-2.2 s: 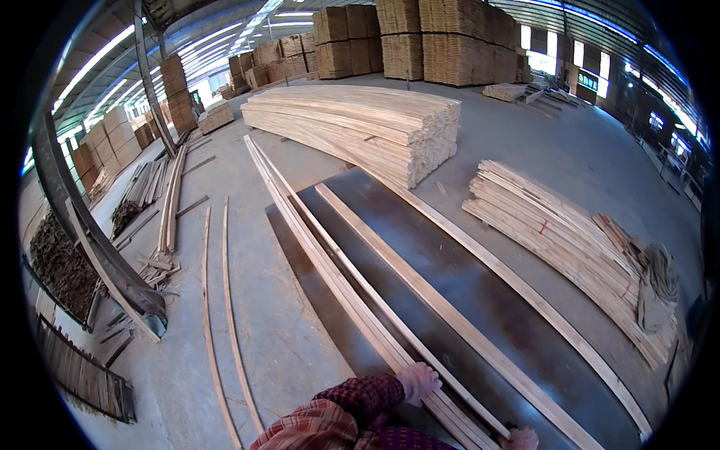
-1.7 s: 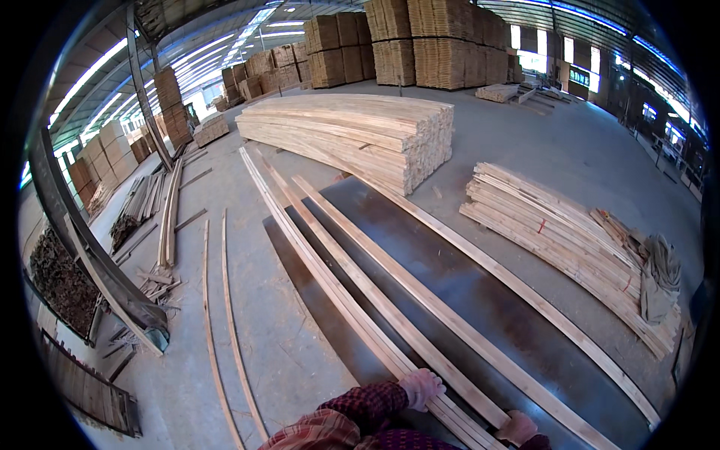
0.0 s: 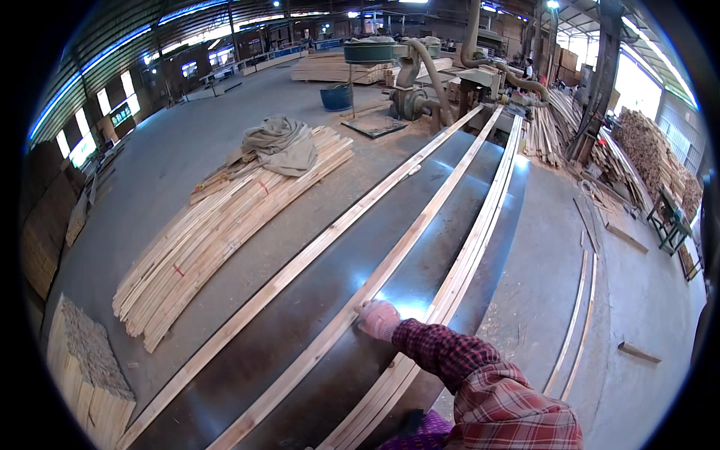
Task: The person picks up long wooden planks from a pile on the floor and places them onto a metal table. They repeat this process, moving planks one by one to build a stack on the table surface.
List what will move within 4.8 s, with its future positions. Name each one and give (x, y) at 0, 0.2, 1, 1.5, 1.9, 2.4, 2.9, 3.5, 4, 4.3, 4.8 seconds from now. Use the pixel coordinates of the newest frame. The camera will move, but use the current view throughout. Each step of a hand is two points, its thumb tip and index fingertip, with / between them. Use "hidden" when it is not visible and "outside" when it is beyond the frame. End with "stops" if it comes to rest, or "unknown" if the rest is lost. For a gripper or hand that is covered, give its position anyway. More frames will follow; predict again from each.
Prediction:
bundle of long wooden planks: (450, 295) (450, 295) (450, 295) (450, 295) (440, 319) (423, 328) (331, 440) outside outside (403, 364) (394, 371)
long wooden plank: (362, 299) (350, 307) (392, 328) (399, 331) hidden hidden hidden hidden hidden hidden hidden
left hand: outside outside outside outside/(302, 447) outside/(295, 445) outside/(296, 444) outside/(306, 438) outside/(305, 433) outside/(305, 431) outside/(310, 431) (350, 446)/(310, 420)
right hand: (361, 325)/(360, 315) (337, 334)/(327, 326) (342, 405)/(336, 401) (363, 387)/(357, 379) (369, 370)/(379, 362) (360, 361)/(379, 359) (409, 395)/(371, 368) (409, 388)/(368, 358) (380, 413)/(351, 390) (371, 425)/(336, 401) (377, 422)/(360, 391)

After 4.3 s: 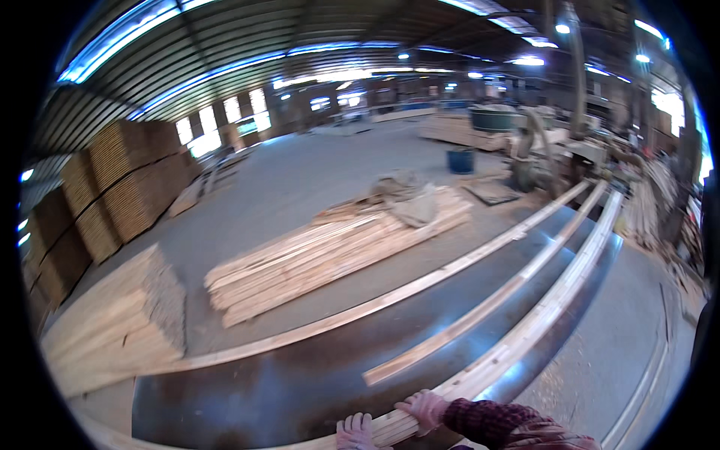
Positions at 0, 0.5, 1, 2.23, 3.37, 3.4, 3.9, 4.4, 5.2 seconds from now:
bundle of long wooden planks: (472, 380) (457, 392) (441, 406) (473, 378) (481, 379) (484, 375) (502, 362) stops
long wooden plank: (506, 290) (506, 290) (506, 290) (506, 290) (506, 290) (506, 290) (473, 304) (458, 318) hidden
right hand: (419, 434)/(400, 405) (425, 433)/(424, 402) (486, 375)/(501, 354) (415, 405)/(421, 399) (424, 394)/(426, 387) (427, 386)/(429, 380) (454, 332)/(453, 325) (407, 389)/(401, 383) (438, 384)/(444, 383)

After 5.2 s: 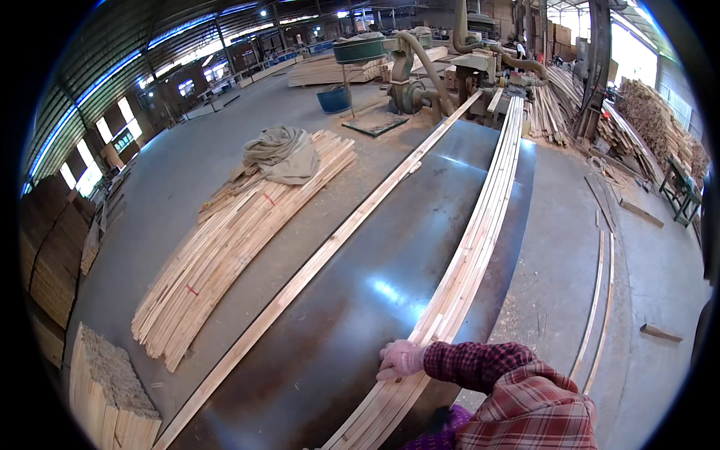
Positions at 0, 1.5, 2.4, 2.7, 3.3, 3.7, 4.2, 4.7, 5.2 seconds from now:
bundle of long wooden planks: (436, 328) (360, 449) outside outside outside hidden hidden hidden hidden
right hand: (380, 378)/(387, 371) (410, 404)/(388, 417) (396, 366)/(403, 357) (382, 399)/(385, 389) outside outside unknown

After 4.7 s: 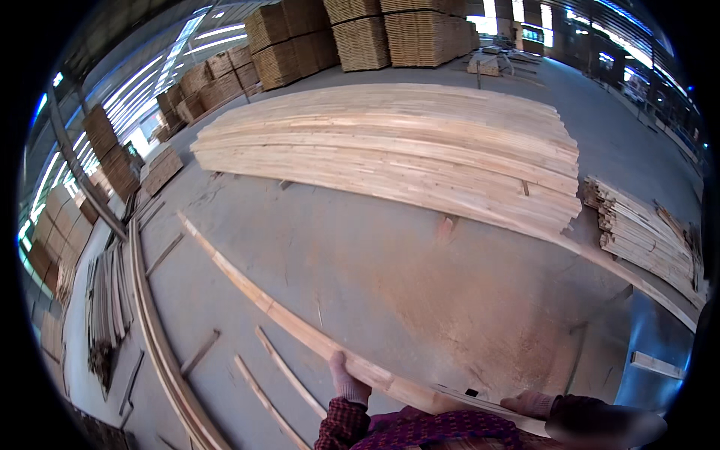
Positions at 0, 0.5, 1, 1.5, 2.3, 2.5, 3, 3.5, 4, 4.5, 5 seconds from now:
bundle of long wooden planks: (394, 385) (307, 271) (294, 194) (280, 155) (269, 125) (268, 123) (262, 125) (265, 129) (277, 134) (324, 139) (336, 148)
left hand: (335, 353)/(352, 347) (256, 244)/(274, 249) (252, 176)/(262, 184) (245, 150)/(254, 155) (254, 119)/(259, 123) (255, 118)/(260, 123) (251, 120)/(255, 126) (256, 122)/(260, 129) (265, 129)/(268, 135) (289, 132)/(290, 133) (309, 130)/(309, 133)
right hand: (501, 404)/(511, 412) (370, 285)/(389, 300) (322, 189)/(336, 203) (339, 153)/(350, 161) (327, 126)/(334, 131) (325, 125)/(332, 130) (309, 126)/(317, 130) (316, 129)/(321, 133) (323, 130)/(325, 134) (314, 150)/(315, 151) (318, 151)/(317, 152)

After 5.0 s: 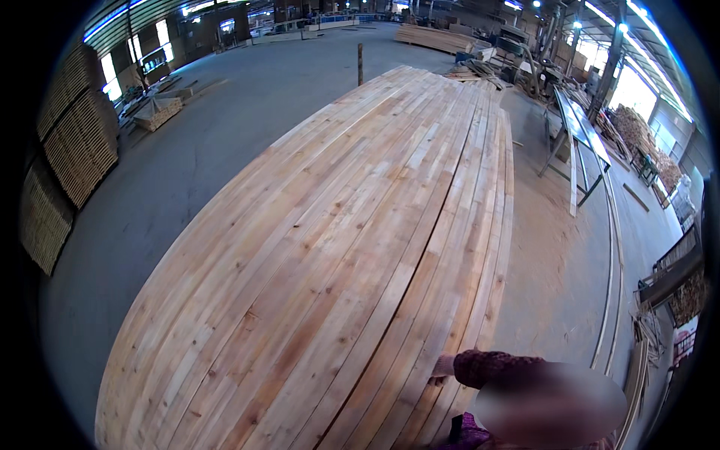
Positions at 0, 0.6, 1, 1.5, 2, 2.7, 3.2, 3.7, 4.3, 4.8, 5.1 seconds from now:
bundle of long wooden planks: (428, 332) (391, 179) (391, 179) (391, 179) (391, 179) (391, 179) (391, 179) (391, 179) (483, 119) stops
left hand: (303, 418)/(313, 416) (325, 417)/(334, 415) (385, 383)/(389, 383) (468, 294)/(470, 300) (471, 236)/(472, 239) (480, 194)/(477, 199) (476, 176)/(478, 180) (481, 157)/(488, 155) (477, 181)/(481, 181) stops
right hand: (420, 379)/(421, 381) (472, 393)/(475, 398) (506, 381)/(507, 381) (557, 310)/(556, 310) (557, 238)/(565, 243) (557, 234)/(562, 237) (569, 227)/(578, 231) (528, 143)/(528, 146) (488, 101)/(487, 108) stops

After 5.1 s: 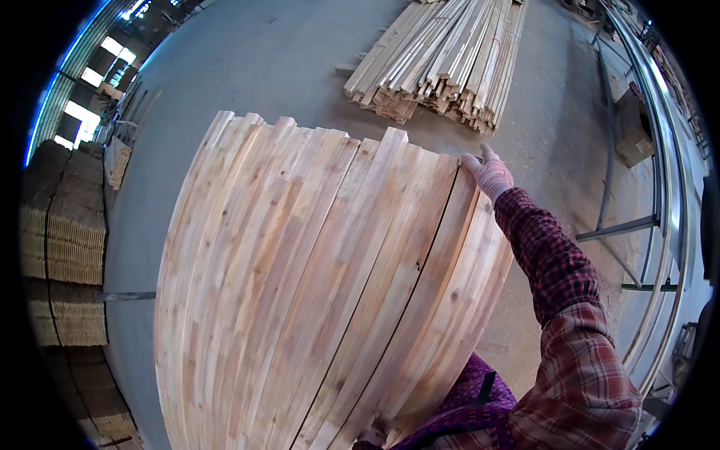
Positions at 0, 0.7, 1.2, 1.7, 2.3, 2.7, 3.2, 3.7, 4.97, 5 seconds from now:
bundle of long wooden planks: (425, 292) outside stops
long wooden plank: (686, 214) (686, 214) (686, 214) (686, 214) (686, 214) (686, 214) (598, 427) outside (677, 285) (677, 285)
left hand: (369, 414)/(378, 418) (382, 436)/(385, 436) (375, 448)/(378, 449) outside outside outside outside outside (588, 412)/(581, 411) (592, 406)/(586, 405)
right hand: (465, 157)/(482, 148) (520, 401)/(530, 392) outside/(523, 443) outside outside outside outside outside (597, 442)/(594, 442) (600, 439)/(597, 439)

